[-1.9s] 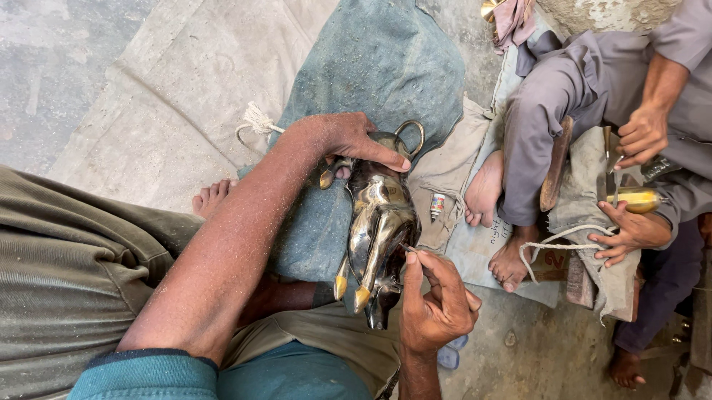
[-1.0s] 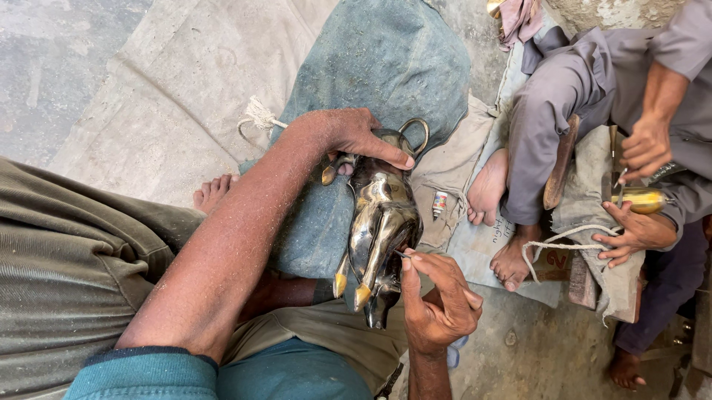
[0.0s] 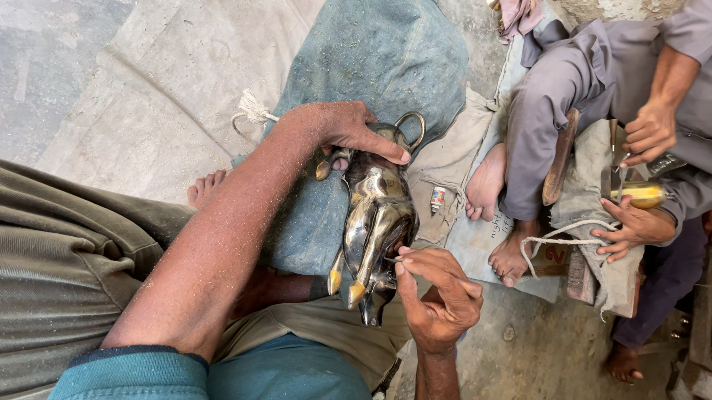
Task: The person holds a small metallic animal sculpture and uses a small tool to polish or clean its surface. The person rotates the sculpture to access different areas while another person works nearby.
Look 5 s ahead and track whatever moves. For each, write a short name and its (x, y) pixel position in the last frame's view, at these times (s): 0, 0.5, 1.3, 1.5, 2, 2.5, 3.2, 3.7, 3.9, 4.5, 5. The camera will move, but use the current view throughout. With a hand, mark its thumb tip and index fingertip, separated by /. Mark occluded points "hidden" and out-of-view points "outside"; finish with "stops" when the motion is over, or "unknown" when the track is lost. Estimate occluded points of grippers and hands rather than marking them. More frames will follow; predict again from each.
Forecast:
shiny brass bull sculpture: (377, 213) (377, 213) (376, 212) (376, 212) (377, 212) (378, 214) (377, 214) (377, 213) (378, 213) (373, 212) (359, 222)
small thin metal scraping tool: (396, 261) (397, 264) (416, 250) (416, 250) (418, 248) (411, 254) (405, 259) (404, 261) (404, 261) (402, 259) (416, 253)
left hand: (402, 164)/(363, 131) (402, 166)/(367, 140) (400, 166)/(361, 136) (401, 165)/(362, 123) (404, 164)/(362, 133) (404, 165)/(365, 125) (403, 167)/(364, 130) (403, 166)/(364, 134) (403, 166)/(363, 130) (402, 160)/(363, 130) (377, 185)/(351, 136)
right hand: (399, 265)/(408, 262) (398, 269)/(407, 264) (416, 252)/(429, 246) (416, 251)/(429, 246) (418, 251)/(430, 245) (415, 257)/(426, 252) (409, 261)/(419, 259) (406, 262)/(416, 261) (407, 262)/(415, 262) (407, 264)/(417, 262) (419, 260)/(425, 252)

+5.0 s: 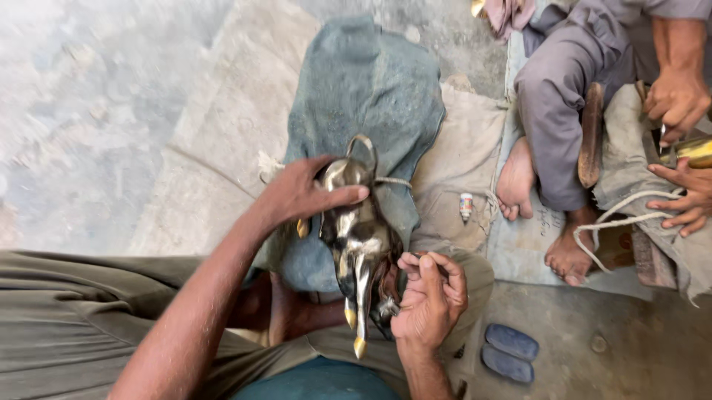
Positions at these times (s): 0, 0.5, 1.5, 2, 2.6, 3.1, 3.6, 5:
small thin metal scraping tool: (423, 257) (426, 232) (412, 259) (409, 259) (405, 259) (403, 259) (409, 266) (412, 274)
left hand: (362, 201)/(342, 165) (337, 199)/(320, 169) (327, 204)/(300, 172) (329, 206)/(303, 171) (330, 205)/(306, 171) (330, 205)/(307, 170) (330, 204)/(308, 169) (337, 206)/(309, 171)
right hand: (426, 263)/(431, 255) (423, 237)/(430, 227) (405, 258)/(416, 250) (404, 260)/(413, 250) (404, 263)/(412, 254) (401, 264)/(410, 256) (413, 269)/(422, 262) (406, 274)/(412, 267)

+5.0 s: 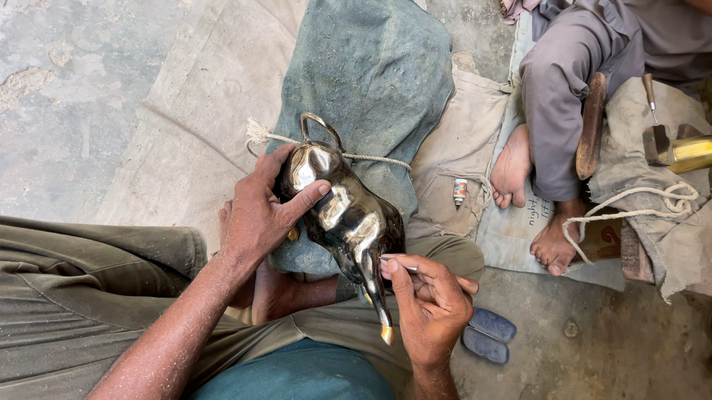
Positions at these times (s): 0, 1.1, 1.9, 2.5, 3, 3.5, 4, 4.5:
shiny brass bull sculpture: (350, 214) (350, 213) (351, 212) (348, 209) (348, 210) (345, 209) (372, 196) (374, 202)
small thin metal scraping tool: (400, 264) (392, 274) (396, 276) (398, 252) (387, 260) (384, 283) (427, 226) (405, 212)
left hand: (325, 189)/(297, 148) (325, 188)/(297, 149) (325, 186)/(298, 147) (327, 185)/(298, 144) (327, 186)/(297, 145) (326, 186)/(297, 145) (376, 147)/(349, 118) (388, 151)/(380, 119)
right hand: (395, 264)/(401, 257) (393, 277)/(399, 271) (399, 278)/(405, 272) (393, 250)/(401, 241) (388, 261)/(397, 253) (386, 289)/(391, 284) (433, 236)/(440, 229) (409, 217)/(414, 213)

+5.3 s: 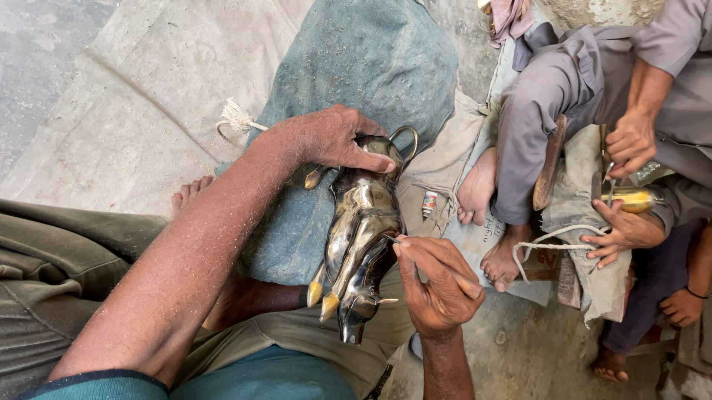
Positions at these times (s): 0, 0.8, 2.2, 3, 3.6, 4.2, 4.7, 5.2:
left hand: (387, 175)/(377, 136) (389, 173)/(378, 134) (387, 171)/(377, 132) (389, 171)/(376, 132) (389, 172)/(378, 133) (403, 193)/(406, 163) stops

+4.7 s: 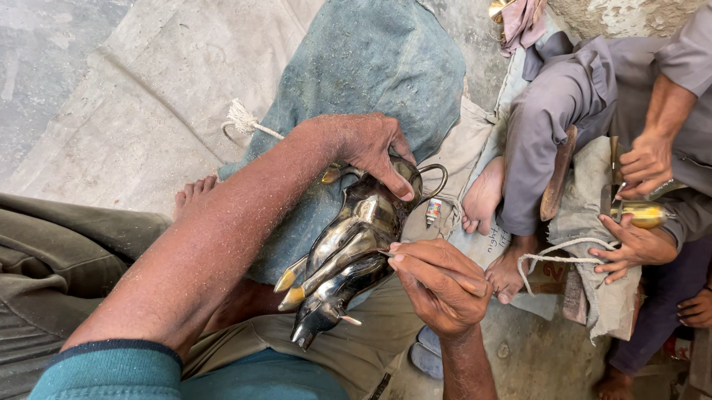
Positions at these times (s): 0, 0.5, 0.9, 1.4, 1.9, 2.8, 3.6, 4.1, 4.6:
shiny brass bull sculpture: (359, 233) (358, 234) (359, 233) (358, 233) (367, 230) (349, 260) (372, 260) (375, 269) (366, 329)
small thin metal scraping tool: (390, 254) (394, 261) (392, 260) (394, 286) (399, 312) (417, 281) hidden hidden hidden
left hand: (401, 203)/(408, 174) (400, 203)/(406, 174) (401, 202)/(406, 175) (400, 200)/(405, 173) (391, 183)/(372, 152) (331, 195)/(357, 162) (338, 240)/(332, 161) (333, 321)/(354, 209) (344, 370)/(385, 297)
right hand: (394, 261)/(399, 253) (395, 266)/(402, 262) (393, 267)/(400, 264) (397, 287)/(407, 288) (418, 306)/(423, 298) (426, 293)/(436, 284) (422, 319)/(421, 313) (463, 272)/(460, 263) (441, 281)/(438, 273)

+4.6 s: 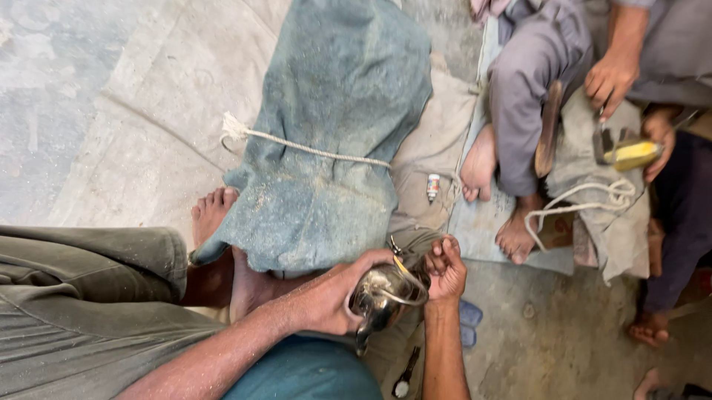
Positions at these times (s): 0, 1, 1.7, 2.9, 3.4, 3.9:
shiny brass bull sculpture: (387, 291) (403, 257) stops
small thin metal scraping tool: hidden (424, 264) (422, 264) (404, 295) (422, 269) (423, 269)
left hand: (372, 322)/(397, 253) (400, 285)/(400, 219) stops
right hand: (451, 242)/(447, 235) (427, 269)/(440, 266) (424, 270)/(437, 265) (408, 300)/(415, 301) (425, 275)/(439, 272) (425, 273)/(438, 270)

